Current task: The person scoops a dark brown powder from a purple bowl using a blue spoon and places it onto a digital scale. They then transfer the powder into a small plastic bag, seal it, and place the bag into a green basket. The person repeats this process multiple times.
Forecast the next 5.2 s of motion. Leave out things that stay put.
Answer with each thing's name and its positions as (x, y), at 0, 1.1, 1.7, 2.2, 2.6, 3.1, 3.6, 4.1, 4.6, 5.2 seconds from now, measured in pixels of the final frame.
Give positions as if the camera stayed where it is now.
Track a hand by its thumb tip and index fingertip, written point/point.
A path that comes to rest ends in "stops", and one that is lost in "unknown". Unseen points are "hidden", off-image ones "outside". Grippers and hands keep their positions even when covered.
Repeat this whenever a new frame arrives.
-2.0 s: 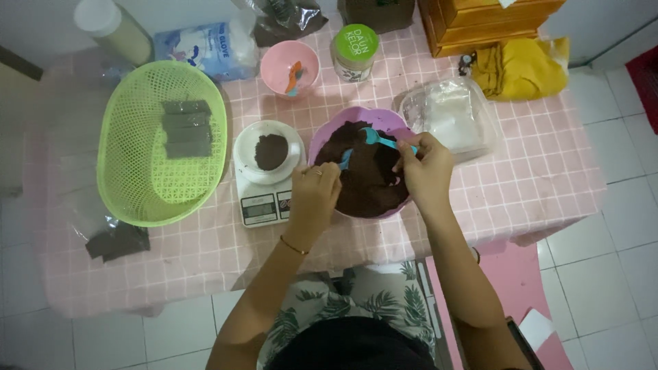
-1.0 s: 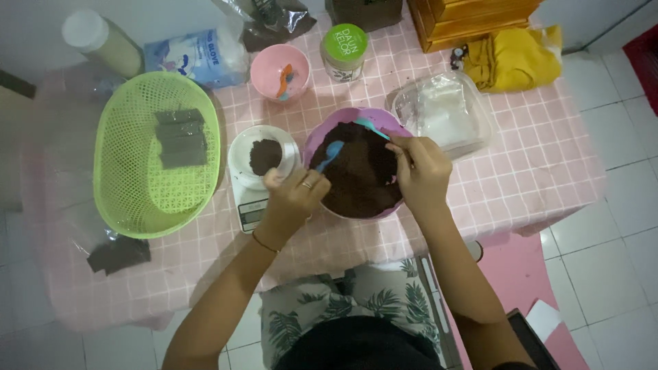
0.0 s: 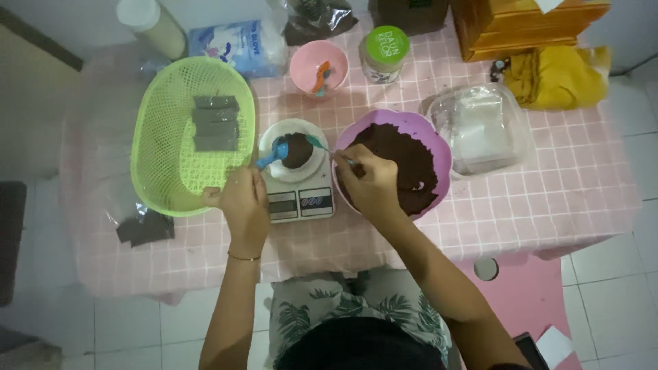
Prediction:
teal plastic spoon: (325, 148) (310, 146) (313, 145) (302, 143) stops
left hand: (256, 177)/(257, 183) (258, 173)/(254, 179) (242, 169)/(242, 179) (249, 166)/(251, 177) (251, 169)/(251, 177) (249, 164)/(249, 176) (252, 166)/(252, 178) (247, 164)/(245, 177) (248, 168)/(250, 181) (255, 167)/(254, 179)
right hand: (336, 159)/(336, 157) (314, 158)/(317, 156) (335, 157)/(327, 154) (319, 150)/(322, 144) (315, 150)/(316, 146) (318, 150)/(318, 145) (312, 149)/(314, 145) (311, 151)/(313, 147) (310, 147)/(313, 143) (313, 151)/(314, 145)

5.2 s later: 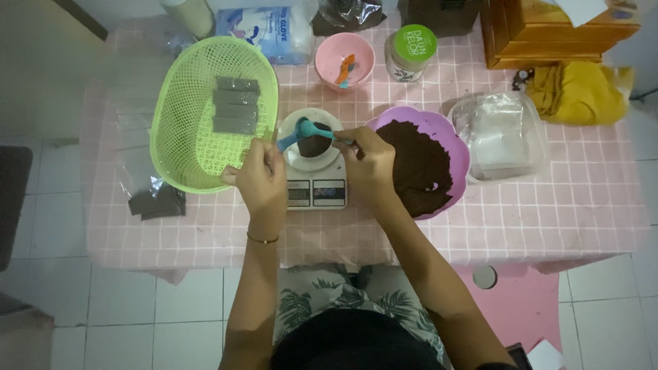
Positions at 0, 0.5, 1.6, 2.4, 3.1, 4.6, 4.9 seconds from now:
blue measuring scoop: (291, 139) (284, 138) (408, 149) (419, 152) (408, 147) (497, 146) (505, 145)
teal plastic spoon: (321, 133) (327, 134) (454, 163) (437, 164) (431, 159) (507, 164) (523, 158)
left hand: (275, 151)/(274, 163) (264, 152)/(265, 163) (381, 150)/(380, 162) (403, 155)/(399, 165) (393, 154)/(385, 162) (474, 131)/(470, 129) (493, 114)/(490, 115)
right hand: (334, 140)/(337, 135) (341, 139)/(341, 136) (469, 173)/(477, 171) (443, 175)/(449, 170) (441, 174)/(441, 171) (535, 170)/(528, 173) (556, 169)/(543, 169)

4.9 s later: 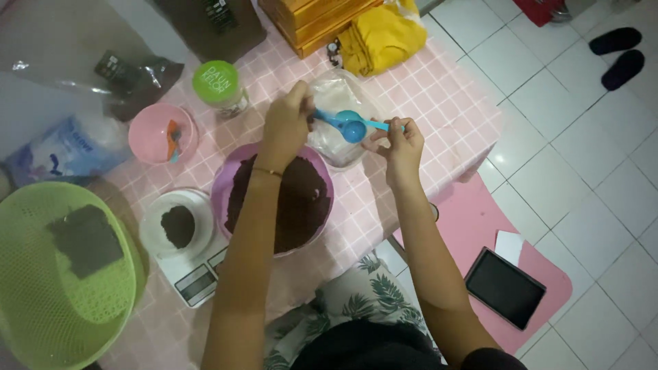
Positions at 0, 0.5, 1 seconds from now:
blue measuring scoop: (342, 125) (346, 129) (319, 116)
left hand: (316, 105)/(313, 109) (325, 125)/(319, 109) (296, 106)/(295, 105)

